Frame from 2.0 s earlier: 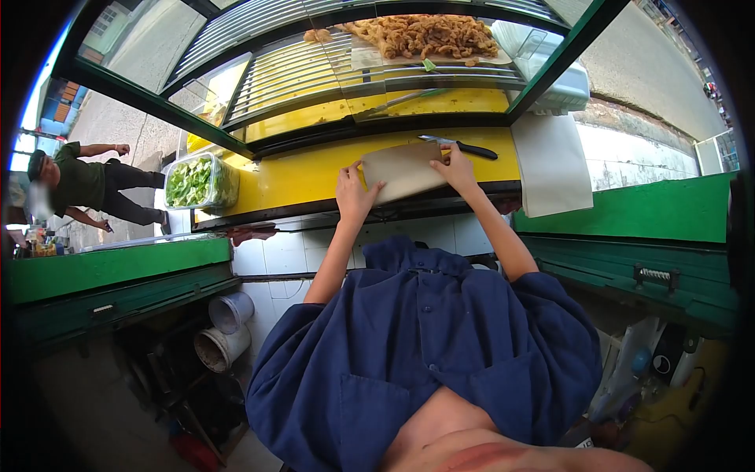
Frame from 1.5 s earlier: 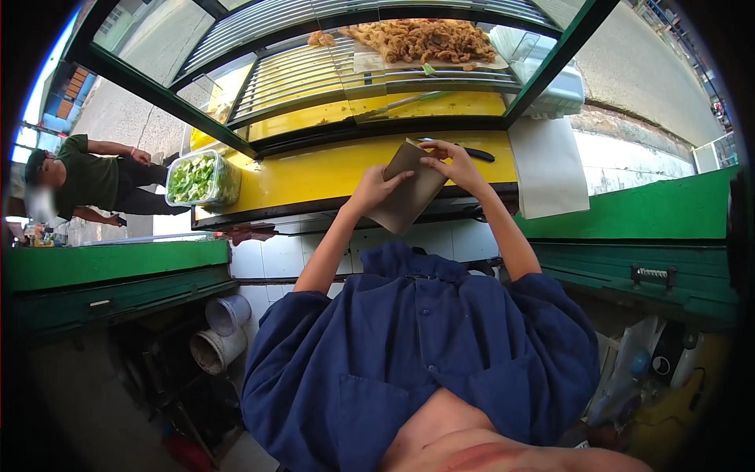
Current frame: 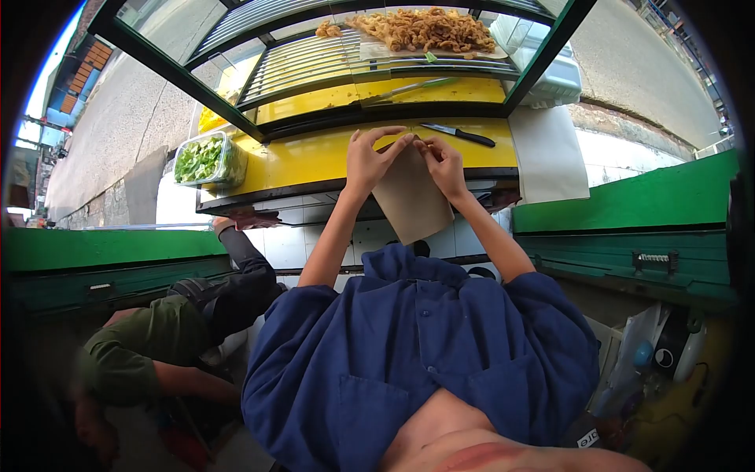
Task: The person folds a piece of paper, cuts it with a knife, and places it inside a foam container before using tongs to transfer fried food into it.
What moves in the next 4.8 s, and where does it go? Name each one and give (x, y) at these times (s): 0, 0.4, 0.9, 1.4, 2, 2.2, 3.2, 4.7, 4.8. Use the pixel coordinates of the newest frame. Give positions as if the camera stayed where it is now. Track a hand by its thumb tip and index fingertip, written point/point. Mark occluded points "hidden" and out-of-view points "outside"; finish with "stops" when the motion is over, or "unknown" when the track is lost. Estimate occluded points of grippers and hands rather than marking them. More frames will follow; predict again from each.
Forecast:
small folded brown paper: (412, 195) (419, 198) (388, 167) (400, 177) (393, 169) (401, 188) (395, 147) (391, 155) (390, 155)
black-handled knife: (459, 133) (459, 133) (459, 133) (459, 133) (459, 133) (459, 133) (456, 143) (434, 183) (438, 181)
left hand: (405, 140)/(398, 133) (407, 137)/(405, 137) (353, 111)/(354, 110) (388, 132)/(386, 133) (366, 117)/(366, 117) (388, 131)/(387, 132) (410, 188)/(413, 162) (414, 149)/(404, 125) (413, 149)/(403, 125)
right hand: (420, 144)/(420, 146) (419, 149)/(416, 148) (425, 165)/(423, 164) (419, 158)/(423, 153) (426, 164)/(427, 164) (414, 168)/(416, 166) (463, 152)/(469, 145) (432, 190)/(433, 182) (437, 189)/(438, 183)

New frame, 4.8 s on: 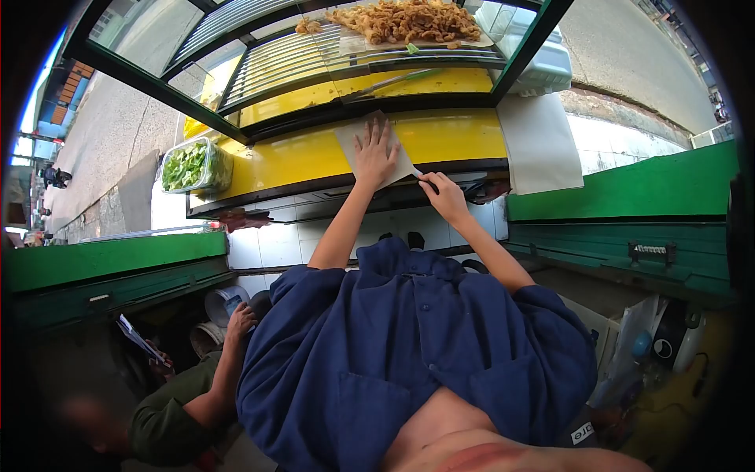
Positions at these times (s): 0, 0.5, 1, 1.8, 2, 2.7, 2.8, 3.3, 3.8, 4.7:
small folded brown paper: (374, 151) (380, 167) (377, 164) (377, 169) (378, 171) (380, 184) stops
black-handled knife: (422, 177) (427, 192) (428, 180) (415, 182) (425, 175) (418, 189) (416, 187) (420, 174) (412, 163) (422, 140)
left hand: (398, 144)/(387, 119) (401, 159)/(389, 133) (396, 152)/(384, 126) (392, 159)/(380, 134) (392, 160)/(379, 135) (398, 174)/(380, 145) (400, 175)/(376, 144) stops
right hand: (423, 184)/(424, 178) (431, 198)/(430, 191) (431, 187)/(436, 180) (415, 184)/(417, 180) (427, 179)/(429, 176) (419, 194)/(421, 189) (418, 193)/(420, 189) (421, 181)/(424, 176) (412, 166)/(414, 163) (424, 145)/(426, 143)

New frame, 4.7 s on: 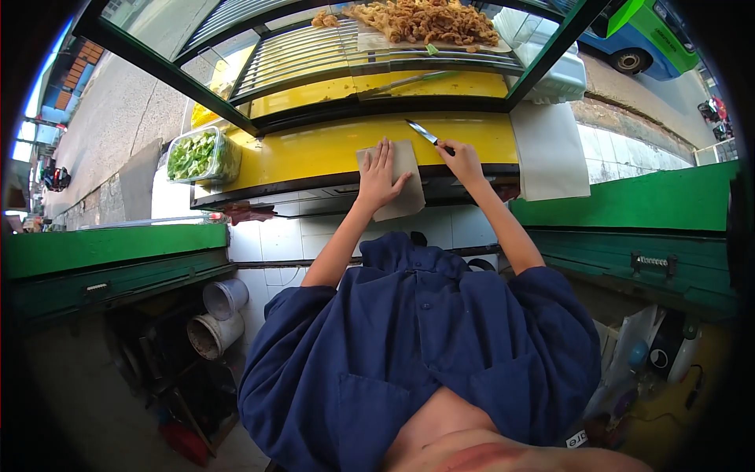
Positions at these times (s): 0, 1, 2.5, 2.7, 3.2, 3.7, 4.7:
small folded brown paper: (392, 179) (396, 173) (314, 148) stops
black-handled knife: (436, 142) (454, 133) stops
left hand: (408, 174)/(389, 142) (400, 162)/(366, 130) (333, 177)/(312, 163) (330, 174)/(314, 164) (428, 148)/(430, 141) (574, 106)/(586, 64) (559, 103)/(581, 74)
right hand: (439, 146)/(441, 144) (402, 156)/(408, 143) (335, 163)/(331, 142) (359, 163)/(354, 143) (596, 123)/(598, 118) (566, 137)/(571, 132) (576, 88)/(561, 91)

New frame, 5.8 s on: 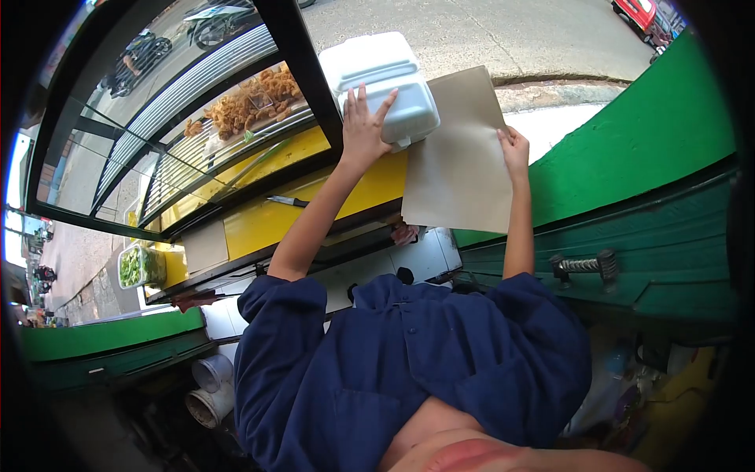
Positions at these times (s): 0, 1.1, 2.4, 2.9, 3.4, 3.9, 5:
small folded brown paper: (205, 247) (205, 247) (205, 247) (205, 247) (205, 247) (188, 256) (111, 287)
large brown paper sheets: (460, 156) (345, 257) (265, 255) (234, 270) (188, 275) (199, 308) (187, 266)
left hand: (390, 145)/(398, 91) (291, 243)/(299, 233) (257, 266)/(247, 253) (205, 273)/(212, 271) (184, 297)/(188, 285) (174, 325)/(180, 321) (174, 285)/(158, 301)
right hand: (498, 131)/(497, 126) (396, 254)/(400, 232) (282, 243)/(290, 224) (239, 258)/(242, 235) (194, 301)/(170, 302) (195, 263)/(188, 254) (202, 268)/(193, 250)

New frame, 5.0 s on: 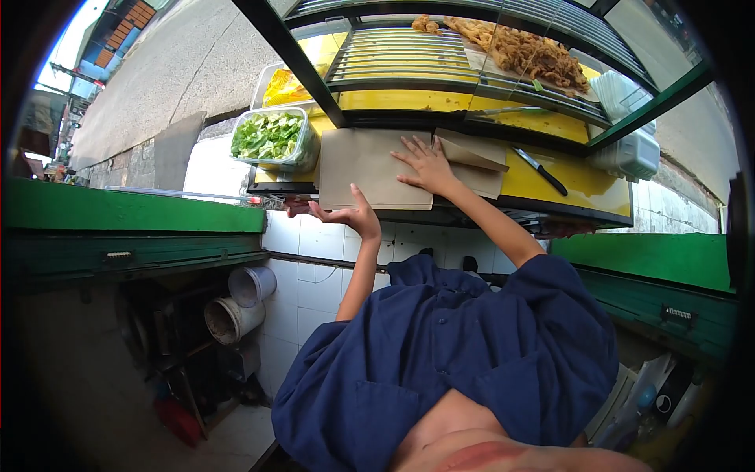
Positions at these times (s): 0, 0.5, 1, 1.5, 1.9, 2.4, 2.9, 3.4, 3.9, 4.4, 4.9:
large brown paper sheets: (376, 169) (376, 169) (378, 170) (385, 177) (407, 207) (417, 206) (447, 213) (449, 220) (423, 216) (387, 183) (371, 169)
left hand: (353, 185)/(316, 197) (377, 147)/(351, 129) (348, 166)/(319, 161) (322, 171)/(315, 172) (326, 187)/(330, 175) (316, 194)/(343, 179) (368, 203)/(341, 187) (377, 198)/(388, 185) (352, 185)/(355, 177) (345, 166)/(337, 158) (390, 155)/(362, 131)
right hand: (398, 180)/(394, 153) (394, 176)/(392, 152) (421, 158)/(438, 143) (446, 133)/(437, 137) (465, 144)/(444, 139) (473, 143)/(456, 137) (478, 144)/(464, 149) (483, 144)/(465, 149) (473, 148)/(457, 146) (434, 146)/(432, 142) (406, 157)/(429, 134)

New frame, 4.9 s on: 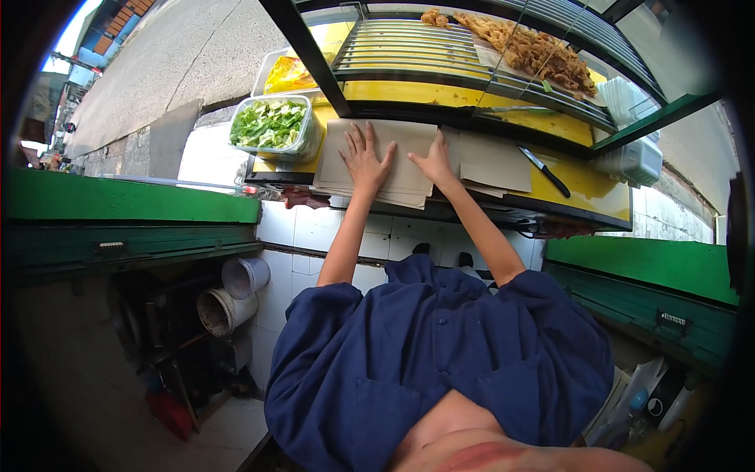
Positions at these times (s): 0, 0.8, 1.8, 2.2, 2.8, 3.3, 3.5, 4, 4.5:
large brown paper sheets: (375, 162) (379, 160) (393, 159) stops
stack of white foam containers: (629, 133) (629, 133) (629, 133) (630, 143) (629, 188) (638, 190) (648, 195) stops
left hand: (395, 148)/(367, 122) (374, 147)/(353, 127) (593, 186)/(590, 171) (634, 181)/(622, 153) (632, 194)/(613, 166) (623, 203)/(604, 170) (621, 217)/(606, 169) (621, 215)/(613, 162) (624, 211)/(612, 165)
right hand: (411, 151)/(435, 128) (398, 152)/(415, 130) (662, 163)/(647, 156) (657, 169)/(640, 159) (607, 228)/(608, 216) (618, 238)/(614, 236) (644, 224)/(655, 198) (636, 216)/(644, 188) (646, 216)/(659, 191)

